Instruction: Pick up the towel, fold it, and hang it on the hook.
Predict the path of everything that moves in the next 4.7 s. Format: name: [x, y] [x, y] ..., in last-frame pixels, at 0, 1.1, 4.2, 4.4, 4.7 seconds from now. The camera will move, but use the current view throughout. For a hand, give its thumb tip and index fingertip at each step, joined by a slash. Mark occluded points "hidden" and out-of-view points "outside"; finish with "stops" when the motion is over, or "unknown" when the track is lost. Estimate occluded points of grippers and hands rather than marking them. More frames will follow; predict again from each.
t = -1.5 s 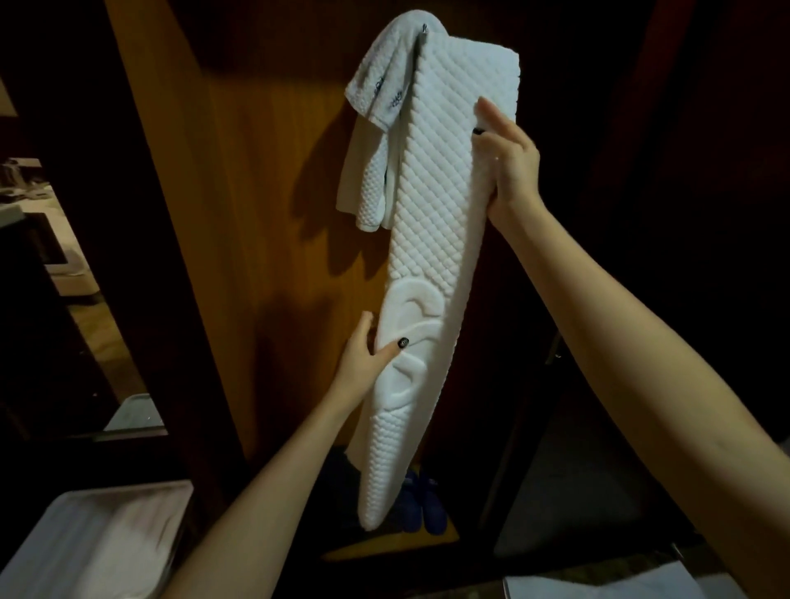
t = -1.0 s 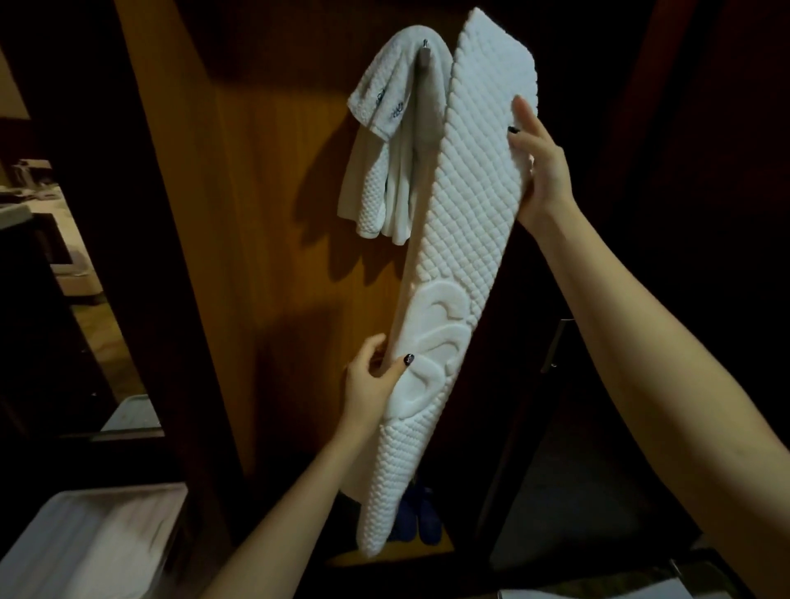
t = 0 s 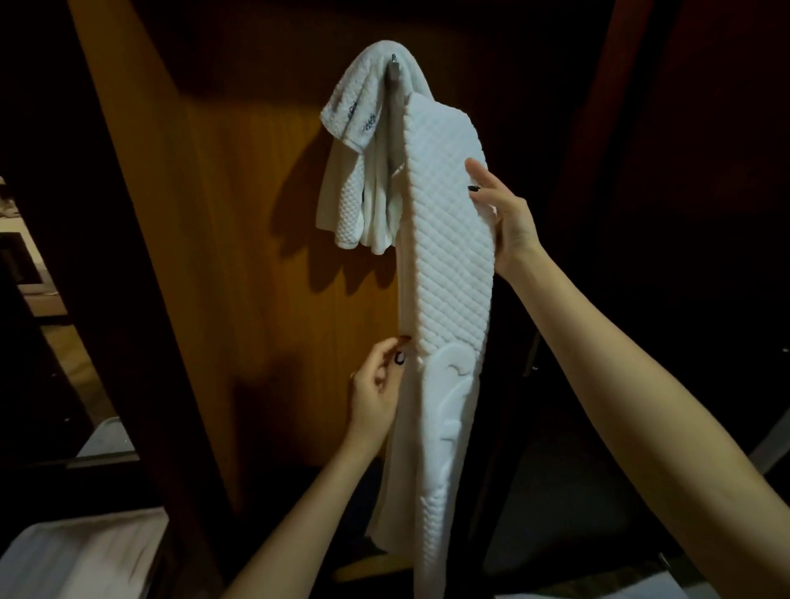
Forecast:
white quilted towel with embossed logo: [444, 346] [434, 319] hidden [334, 77] [314, 167]
left hand: [403, 353]/[406, 337] [370, 472]/[362, 460] unknown
right hand: [466, 198]/[464, 168] [508, 186]/[512, 167] unknown

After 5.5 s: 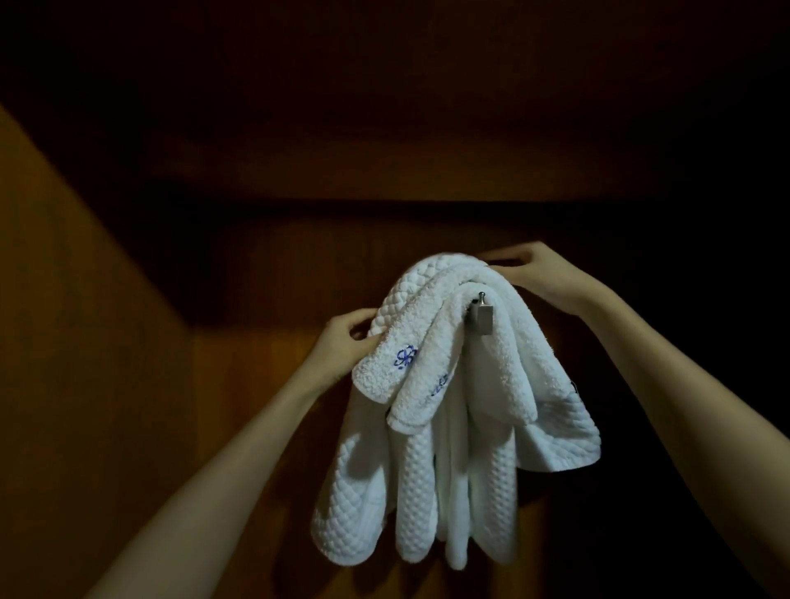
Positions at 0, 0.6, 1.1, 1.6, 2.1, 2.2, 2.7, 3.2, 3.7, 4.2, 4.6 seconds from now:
white quilted towel with embossed logo: [407, 287] [384, 272] [375, 444] [349, 425] [389, 441] [399, 443] [394, 441] [377, 483] stops
left hand: [387, 333]/[392, 313] [385, 247]/[380, 235] [340, 330]/[357, 327] [326, 427]/[330, 420] [391, 466]/[383, 485] [399, 478]/[400, 482] [423, 494]/[389, 464] outside unknown
right hand: [475, 267]/[469, 258] [487, 250]/[489, 246] [581, 320]/[548, 324] [552, 433]/[551, 427] [529, 440]/[523, 411] [521, 454]/[522, 414] [486, 509]/[503, 451] outside unknown

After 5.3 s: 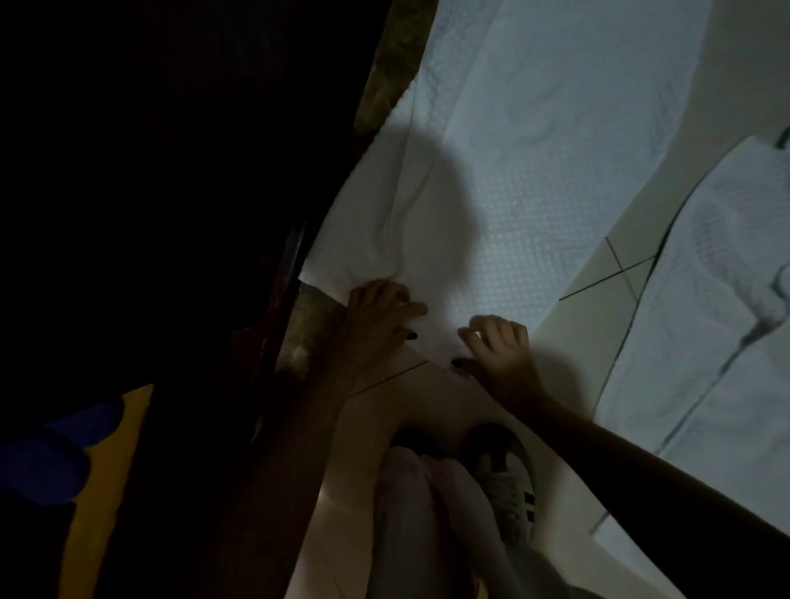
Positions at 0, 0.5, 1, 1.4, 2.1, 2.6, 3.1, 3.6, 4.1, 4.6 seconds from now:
white waffle-textured towel with embossed logo: [512, 161] [558, 59] hidden hidden hidden hidden hidden hidden hidden hidden
left hand: [412, 332]/[421, 305] [444, 275]/[445, 263] unknown
right hand: [459, 363]/[469, 336] [531, 270]/[577, 286] unknown

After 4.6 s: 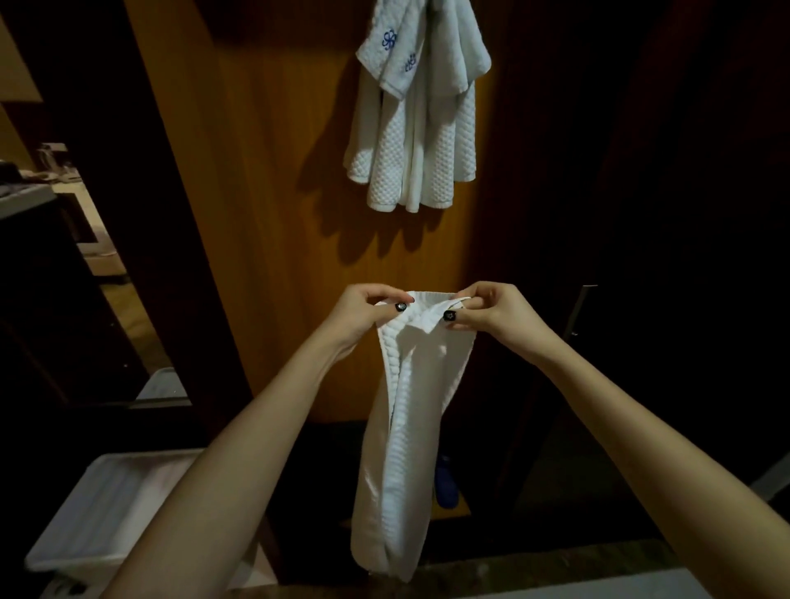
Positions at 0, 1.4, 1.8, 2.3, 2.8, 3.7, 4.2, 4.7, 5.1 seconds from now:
white waffle-textured towel with embossed logo: [405, 432] [420, 430] [436, 420] [439, 426] [420, 429] [426, 440] [427, 427] [424, 427] [405, 437]
left hand: [399, 312]/[412, 297] [411, 300]/[405, 279] [409, 287]/[408, 279] [414, 252]/[412, 253] [353, 270]/[350, 272] [387, 299]/[393, 290] [405, 276]/[404, 270] [410, 263]/[417, 255] [407, 278]/[404, 250]
right hand: [448, 319]/[449, 309] [420, 265]/[428, 285] [432, 263]/[443, 283] [486, 295]/[504, 313] [497, 321]/[541, 331] [503, 305]/[493, 282] [433, 298]/[446, 304] [423, 273]/[439, 278] [416, 256]/[433, 272]

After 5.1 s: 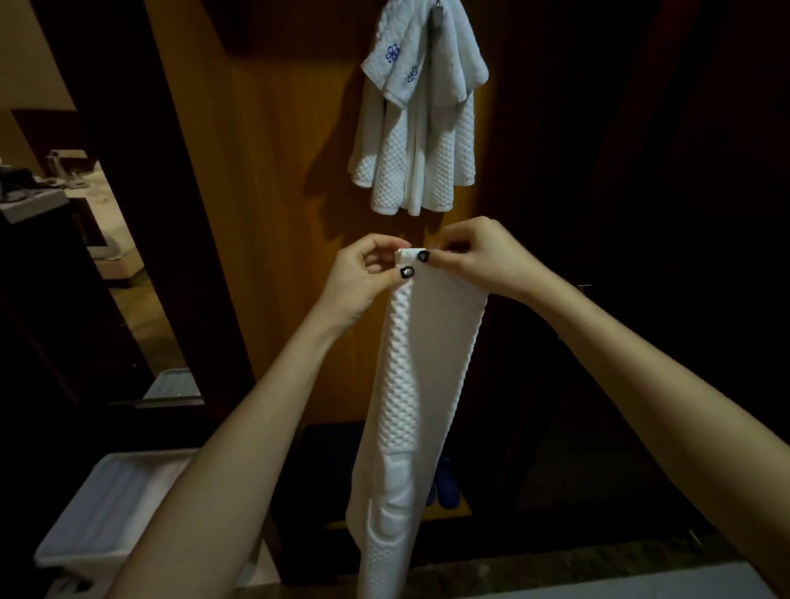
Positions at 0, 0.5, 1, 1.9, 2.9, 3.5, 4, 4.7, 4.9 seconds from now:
white waffle-textured towel with embossed logo: [407, 420] [399, 387] [449, 374] [455, 379] [461, 333] [496, 326] [504, 334] [490, 333] [484, 337]
left hand: [410, 274]/[407, 247] [374, 227]/[355, 207] [421, 237]/[419, 233] [440, 227]/[422, 239] [436, 174]/[420, 169] [471, 259]/[468, 247] [462, 237]/[483, 248] [454, 243]/[461, 226] [477, 240]/[473, 233]
right hand: [418, 252]/[434, 268] [433, 241]/[456, 239] [471, 182]/[484, 150] [500, 214]/[517, 207] [491, 210]/[497, 168] [524, 196]/[538, 146] [547, 199]/[560, 147] [541, 204]/[549, 151] [530, 204]/[543, 157]

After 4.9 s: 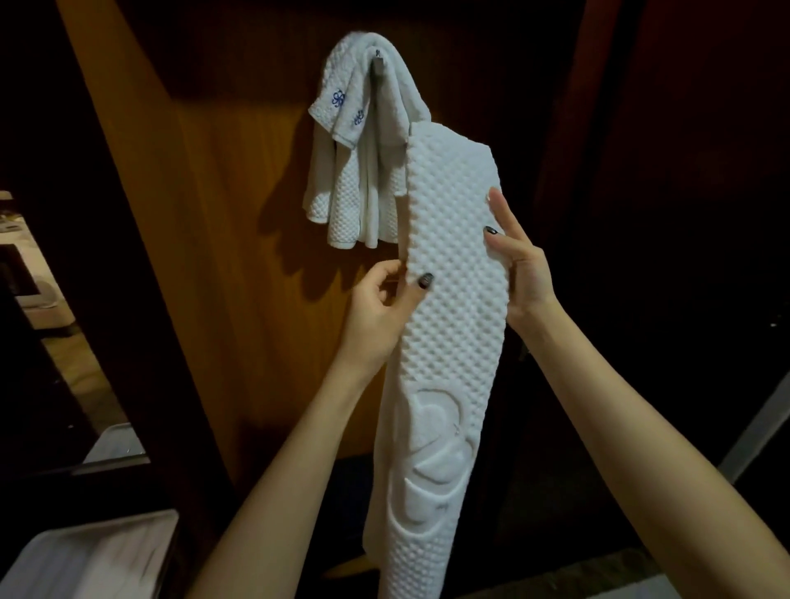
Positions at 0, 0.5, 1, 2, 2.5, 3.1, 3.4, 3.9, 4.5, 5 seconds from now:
white waffle-textured towel with embossed logo: [442, 371] [428, 378] [424, 399] [456, 395] [458, 366] [455, 362] [464, 350] [482, 366] [462, 356] [461, 329]
left hand: [427, 277]/[423, 269] [414, 244]/[395, 247] [392, 311]/[377, 315] [417, 357]/[417, 351] [448, 399]/[418, 410] [430, 405]/[412, 394] [442, 402]/[423, 437] [450, 407]/[439, 439] [444, 443]/[446, 410] [425, 449]/[414, 448]
right hand: [475, 238]/[482, 195] [452, 300]/[486, 242] [447, 277]/[455, 238] [495, 266]/[499, 224] [479, 249]/[481, 207] [503, 240]/[513, 205] [503, 235]/[514, 199] [520, 245]/[526, 212] [506, 214]/[510, 197] [516, 204]/[518, 189]

